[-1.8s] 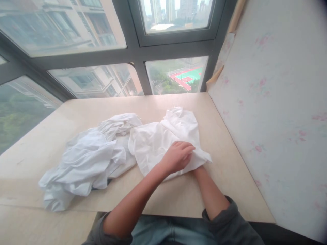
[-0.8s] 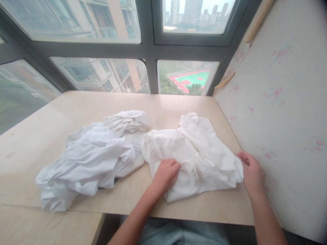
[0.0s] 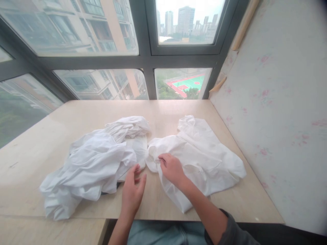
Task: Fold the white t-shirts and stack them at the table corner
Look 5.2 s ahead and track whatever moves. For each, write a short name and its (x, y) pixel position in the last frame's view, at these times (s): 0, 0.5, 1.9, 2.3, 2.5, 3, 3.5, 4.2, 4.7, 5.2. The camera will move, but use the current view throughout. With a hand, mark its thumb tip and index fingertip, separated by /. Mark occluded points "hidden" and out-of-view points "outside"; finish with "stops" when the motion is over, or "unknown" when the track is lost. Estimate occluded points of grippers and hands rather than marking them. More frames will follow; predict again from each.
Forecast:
white t-shirt with small chest logo: (197, 158) (197, 155) (198, 157) (203, 156) (209, 160) (246, 186) (184, 187) (190, 178) (188, 163) (189, 166)
left hand: (145, 174)/(139, 166) (167, 160)/(169, 157) (159, 172)/(166, 159) (154, 153)/(154, 151) (147, 145)/(147, 142) (104, 107)/(107, 103) (156, 151)/(156, 152) (158, 136)/(157, 138) (183, 109)/(184, 113) (175, 145)/(173, 134)
right hand: (162, 161)/(157, 160) (216, 142)/(212, 140) (220, 159)/(216, 160) (235, 154)/(227, 152) (247, 156)/(241, 156) outside (215, 150)/(210, 147) (217, 152)/(218, 157) (195, 206)/(189, 194) (200, 167)/(187, 161)

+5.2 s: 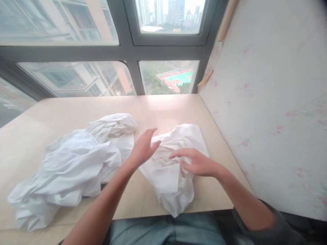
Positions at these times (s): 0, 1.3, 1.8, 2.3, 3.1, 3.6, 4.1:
white t-shirt with small chest logo: (173, 163) (190, 136) (170, 136) (171, 146) (165, 147) (166, 150) (168, 148)
left hand: (160, 142)/(158, 131) outside/(11, 84) unknown

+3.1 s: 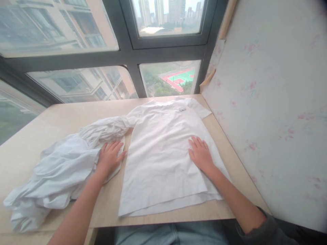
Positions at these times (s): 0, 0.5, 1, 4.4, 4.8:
white t-shirt with small chest logo: (168, 151) (169, 154) (170, 152) (174, 156) (174, 154)
left hand: (125, 151)/(126, 146) (131, 213)/(133, 196) (116, 216)/(124, 206) (122, 214)/(124, 213) (152, 185)/(151, 170)
right hand: (191, 149)/(189, 141) (211, 170)/(208, 159) (238, 205)/(232, 195) (250, 201)/(246, 200) (202, 172)/(201, 160)

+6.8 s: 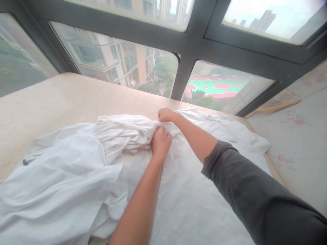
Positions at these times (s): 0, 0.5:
left hand: (168, 133)/(167, 135) (179, 140)/(182, 136)
right hand: (162, 120)/(160, 120) (196, 118)/(195, 123)

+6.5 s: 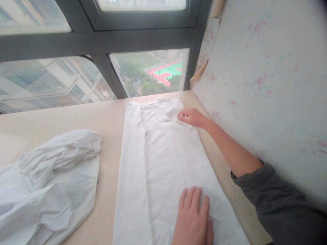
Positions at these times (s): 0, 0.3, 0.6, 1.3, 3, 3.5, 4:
white t-shirt with small chest logo: (165, 167) (166, 168) (165, 166) (167, 166) (158, 171) (157, 172) (152, 175)
left hand: (213, 222)/(210, 199) (216, 225)/(213, 203) (218, 222)/(216, 204) outside/(242, 234) unknown
right hand: (182, 114)/(178, 113) (188, 119)/(184, 119) (189, 121)/(188, 119) (181, 110)/(182, 104) (152, 125)/(151, 126) (150, 123)/(151, 123) (153, 126)/(151, 124)

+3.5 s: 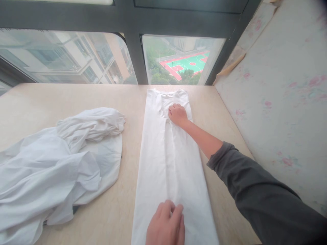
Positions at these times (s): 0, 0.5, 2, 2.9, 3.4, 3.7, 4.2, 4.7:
white t-shirt with small chest logo: (170, 158) (171, 159) (173, 166) (174, 170) (184, 181) (177, 159) stops
right hand: (170, 111)/(170, 111) (174, 115)/(171, 111) outside outside (245, 227)/(233, 219) (198, 137)/(194, 133) (204, 142)/(199, 138) (200, 161)/(192, 156)

